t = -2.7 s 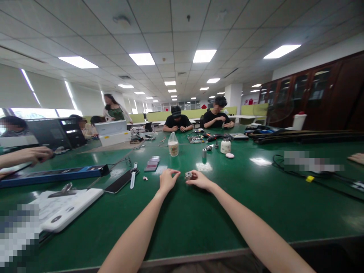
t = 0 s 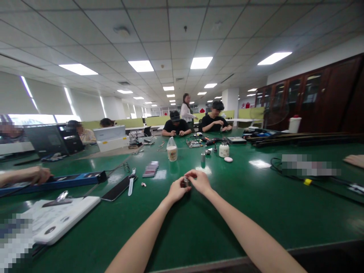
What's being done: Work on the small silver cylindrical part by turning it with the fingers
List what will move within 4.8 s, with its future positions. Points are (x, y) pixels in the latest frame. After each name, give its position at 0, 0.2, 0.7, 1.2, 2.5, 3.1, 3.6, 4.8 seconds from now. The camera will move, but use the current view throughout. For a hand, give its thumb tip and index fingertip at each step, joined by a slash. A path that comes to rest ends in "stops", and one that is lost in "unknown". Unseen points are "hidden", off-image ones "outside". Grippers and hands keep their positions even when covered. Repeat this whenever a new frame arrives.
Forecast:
left hand: (190, 183)/(190, 179) (190, 182)/(190, 179) (187, 176)/(186, 174) (178, 172)/(177, 170) (188, 181)/(187, 176) (189, 184)/(189, 181) (189, 184)/(188, 181) (187, 178)/(187, 176)
right hand: (186, 175)/(185, 174) (185, 175)/(185, 174) (185, 179)/(185, 177) (185, 182)/(185, 181) (185, 179)/(185, 177) (199, 174)/(199, 171) (198, 174)/(198, 171) (187, 177)/(186, 176)

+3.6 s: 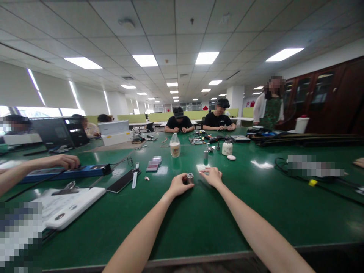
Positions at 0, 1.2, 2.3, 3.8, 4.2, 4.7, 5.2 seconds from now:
small silver cylindrical motor: (190, 177) (192, 177) (189, 170) (189, 166) (189, 168) (189, 172) (189, 169)
left hand: (191, 180)/(190, 178) (190, 174)/(189, 172) (179, 161)/(179, 162) (189, 169)/(191, 159) (190, 174)/(191, 166) (192, 176)/(192, 169) (191, 175)/(191, 171)
right hand: (200, 171)/(200, 168) (189, 174)/(189, 172) (187, 174)/(190, 171) (189, 169)/(189, 170) (188, 162)/(188, 165) (198, 164)/(197, 162) (189, 165)/(186, 165)

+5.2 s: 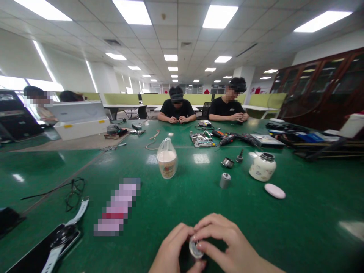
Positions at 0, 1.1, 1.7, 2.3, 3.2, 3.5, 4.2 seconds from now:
left hand: (201, 261)/(200, 246) (193, 231)/(199, 227) (181, 209)/(185, 205) (195, 247)/(205, 242) (198, 261)/(199, 242) (198, 260)/(199, 240) (200, 260)/(200, 249)
right hand: (197, 245)/(191, 245) (194, 267)/(197, 246) (194, 269)/(195, 246) (196, 266)/(197, 248) (206, 211)/(202, 211) (210, 208)/(207, 201) (196, 248)/(192, 246)

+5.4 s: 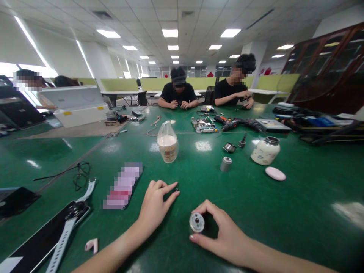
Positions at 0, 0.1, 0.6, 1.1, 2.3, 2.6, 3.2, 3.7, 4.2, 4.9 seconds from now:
left hand: (177, 192)/(179, 186) (178, 192)/(179, 188) (197, 221)/(203, 217) (197, 225)/(206, 220) (203, 238)/(202, 220) (204, 238)/(202, 219) (205, 238)/(200, 223) unknown
right hand: (194, 240)/(196, 222) (195, 238)/(196, 221) (194, 238)/(197, 221) (194, 237)/(195, 224) (209, 189)/(206, 185) (209, 189)/(204, 186) (196, 222)/(195, 227) (198, 242)/(195, 209) (192, 244)/(193, 218) (195, 242)/(193, 217)

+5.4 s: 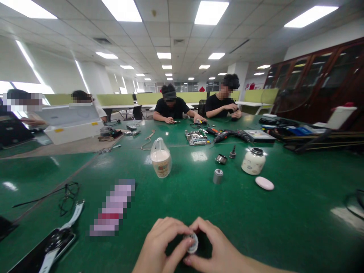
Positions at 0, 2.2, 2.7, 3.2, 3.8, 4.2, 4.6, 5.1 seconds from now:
right hand: (187, 263)/(188, 240) (193, 233)/(188, 243) (188, 243)/(189, 247) (189, 271)/(191, 230) (190, 263)/(189, 239) stops

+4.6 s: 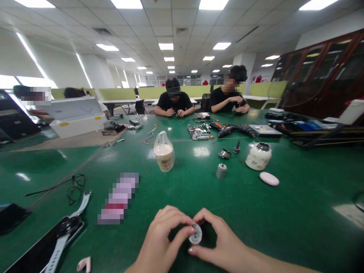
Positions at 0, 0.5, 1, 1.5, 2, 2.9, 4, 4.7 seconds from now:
left hand: (194, 228)/(197, 229) (195, 234)/(201, 232) (193, 233)/(200, 232) (199, 249)/(201, 232) (200, 249)/(201, 231) (198, 248)/(202, 232) (191, 233)/(194, 229) (173, 202)/(174, 199)
right hand: (192, 252)/(193, 230) (192, 250)/(192, 231) (193, 252)/(192, 232) (196, 232)/(192, 228) (201, 201)/(199, 201) (197, 228)/(202, 242) (196, 251)/(190, 230) (196, 254)/(190, 231)

